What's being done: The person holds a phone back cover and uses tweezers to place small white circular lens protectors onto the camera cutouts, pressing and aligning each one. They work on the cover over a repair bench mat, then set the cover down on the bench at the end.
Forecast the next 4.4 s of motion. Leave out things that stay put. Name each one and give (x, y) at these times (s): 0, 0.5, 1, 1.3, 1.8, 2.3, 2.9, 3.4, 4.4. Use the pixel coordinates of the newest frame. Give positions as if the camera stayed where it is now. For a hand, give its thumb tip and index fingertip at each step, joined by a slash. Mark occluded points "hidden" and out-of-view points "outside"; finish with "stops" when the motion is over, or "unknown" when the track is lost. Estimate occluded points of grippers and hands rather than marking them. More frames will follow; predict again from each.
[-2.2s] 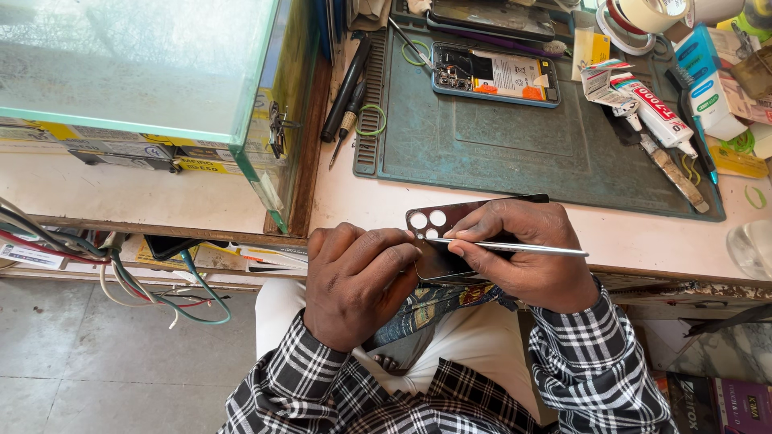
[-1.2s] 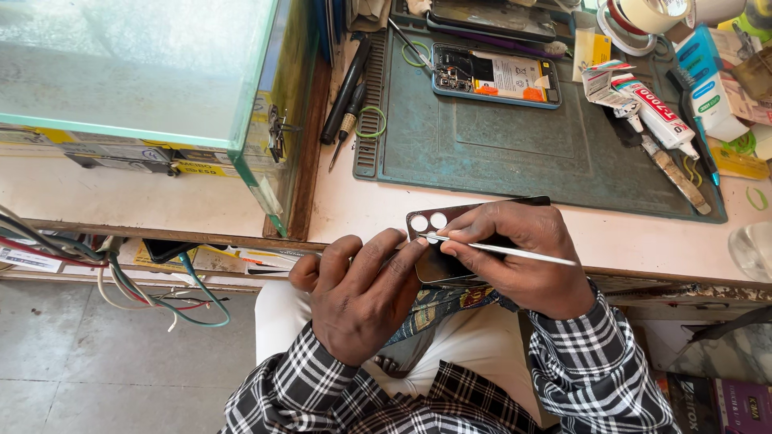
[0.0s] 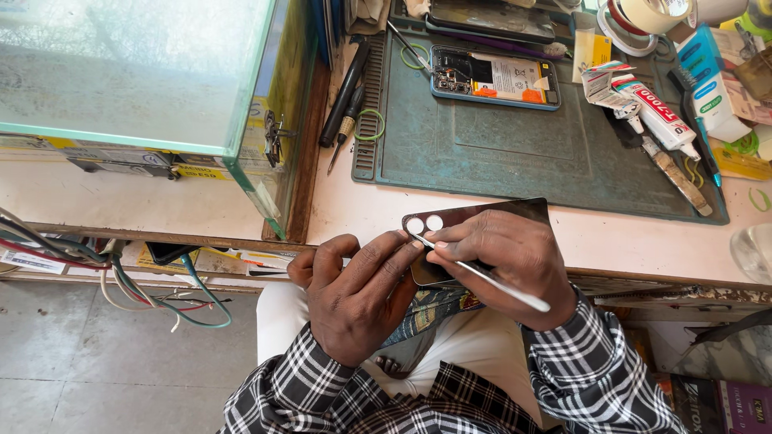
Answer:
silver metal tweezers: (480, 272) (492, 269) (500, 242) (499, 246) (497, 239) (503, 238) (503, 238) (502, 243) (501, 245)
right hand: (436, 261)/(445, 250) (444, 255)/(455, 246) (449, 249)/(455, 235) (449, 254)/(450, 240) (452, 250)/(451, 234) (468, 256)/(468, 239) (451, 249)/(456, 236) (451, 251)/(459, 241) (448, 252)/(458, 246)

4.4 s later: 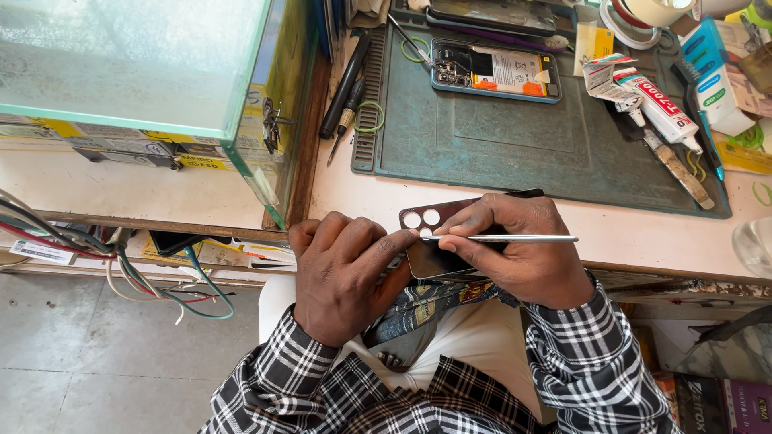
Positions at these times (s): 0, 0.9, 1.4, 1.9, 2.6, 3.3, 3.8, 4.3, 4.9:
maroon phone back cover: (474, 234) (477, 233) (498, 258) (486, 315) (423, 221) stops
silver metal tweezers: (501, 237) (547, 230) (529, 359) (511, 259) (594, 243) (541, 356) (540, 352) (566, 335) (626, 177)
left hand: (405, 265)/(413, 232) (436, 288)/(410, 231) (444, 324)/(437, 268) (451, 327)/(434, 292) (414, 185)/(407, 180) (469, 370)/(435, 364) (467, 366)/(448, 363) (442, 335)/(425, 334) (442, 271)/(446, 238)
right hand: (447, 244)/(458, 239) (500, 222)/(512, 215) (469, 337)/(480, 323) (468, 253)/(471, 240) (572, 233)/(554, 218) (501, 378)/(496, 355) (505, 373)/(503, 351) (535, 351)/(536, 328) (586, 196)/(571, 201)

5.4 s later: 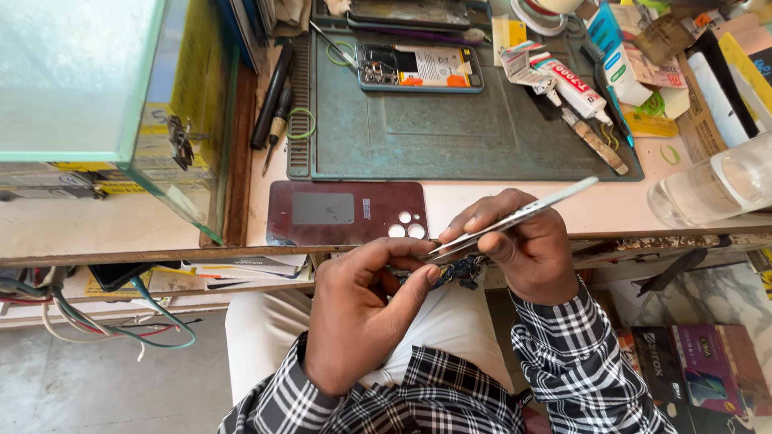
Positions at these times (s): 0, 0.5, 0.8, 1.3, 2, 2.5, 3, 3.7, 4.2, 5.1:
silver metal tweezers: (511, 219) (531, 264) (512, 162) (473, 154) (480, 165) (474, 164) stops
left hand: (430, 273)/(427, 250) (418, 298)/(415, 292) (427, 287)/(391, 273) (422, 265)/(402, 228) (425, 256)/(402, 231) (425, 262)/(407, 227) stops
right hand: (488, 242)/(472, 229) (492, 284)/(481, 265) (478, 180)/(472, 181) (443, 175)/(446, 181) (449, 184)/(447, 188) (442, 182)/(445, 188) stops

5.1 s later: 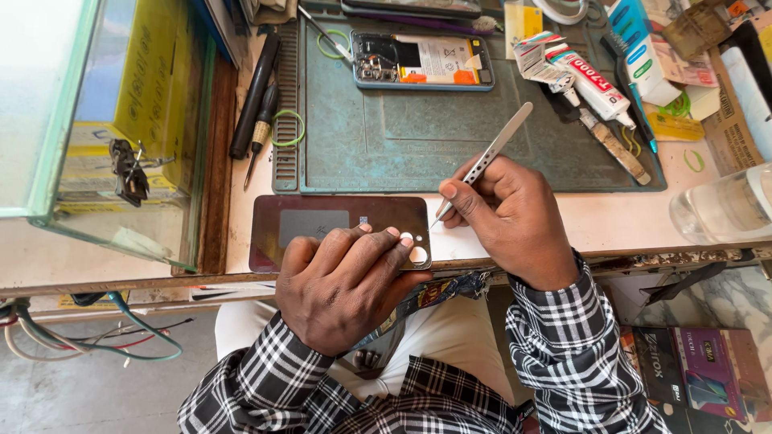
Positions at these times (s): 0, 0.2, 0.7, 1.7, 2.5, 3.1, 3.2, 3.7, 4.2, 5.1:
silver metal tweezers: (481, 164) (477, 166) (479, 167) (477, 173) (478, 175) (480, 183) (481, 184) (474, 187) (475, 191) (481, 192)
right hand: (445, 189)/(450, 192) (443, 191)/(446, 195) (444, 191)/(447, 198) (441, 202)/(443, 208) (440, 203)/(444, 210) (442, 214)/(446, 217) (446, 215)/(449, 218) (437, 218)/(447, 225) stops

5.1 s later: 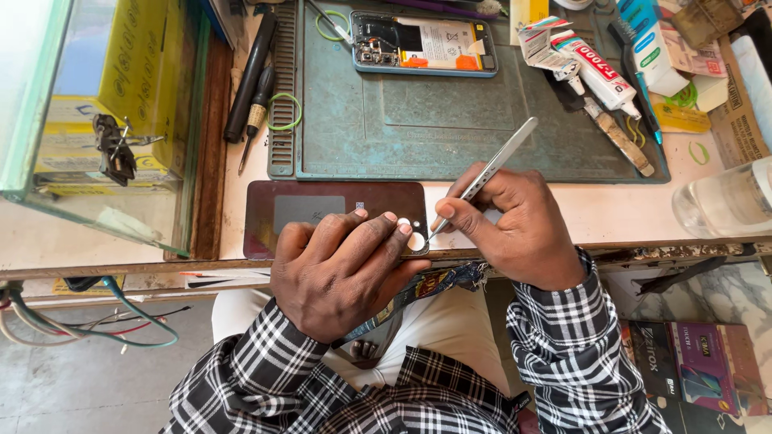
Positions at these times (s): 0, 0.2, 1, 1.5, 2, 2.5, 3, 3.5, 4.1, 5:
silver metal tweezers: (482, 180) (482, 182) (483, 184) (489, 181) (521, 261) (517, 268) (525, 267) (523, 275) (510, 273) (539, 237)
left hand: (423, 263)/(402, 225) (423, 263)/(402, 225) (422, 263)/(403, 226) (423, 263)/(402, 226) (427, 262)/(406, 224) (428, 263)/(407, 226) (426, 261)/(405, 225) (427, 260)/(406, 227) (411, 274)/(414, 258) (423, 280)/(417, 241)
right hand: (441, 208)/(450, 213) (442, 209)/(447, 214) (446, 209)/(451, 215) (449, 205)/(452, 213) (462, 257)/(485, 246) (462, 261)/(486, 259) (473, 262)/(489, 252) (467, 271)/(493, 269) (464, 295)/(476, 266) (493, 243)/(503, 219)

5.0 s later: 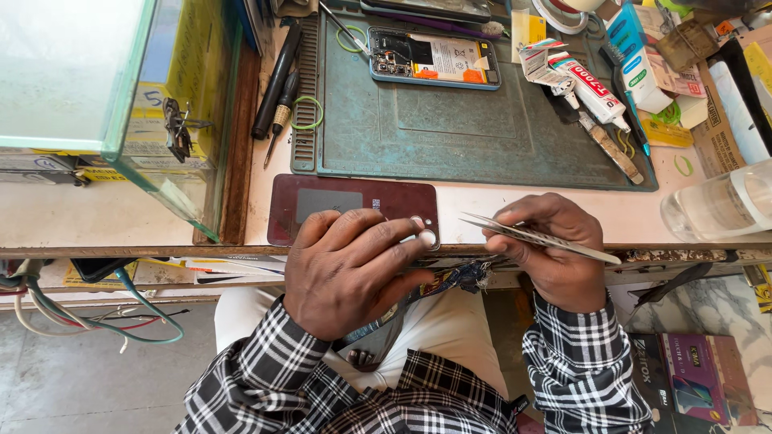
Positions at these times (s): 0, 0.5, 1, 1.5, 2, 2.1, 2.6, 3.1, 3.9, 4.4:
silver metal tweezers: (539, 239) (501, 181) (495, 186) (497, 188) (497, 189) (498, 188) (493, 188) (485, 186) stops
right hand: (496, 244)/(506, 222) (467, 208)/(460, 210) (460, 218)/(464, 207) (462, 218)/(465, 208) (462, 217)/(466, 208) (463, 217)/(466, 207) (456, 218)/(463, 209) (453, 219)/(460, 210) stops

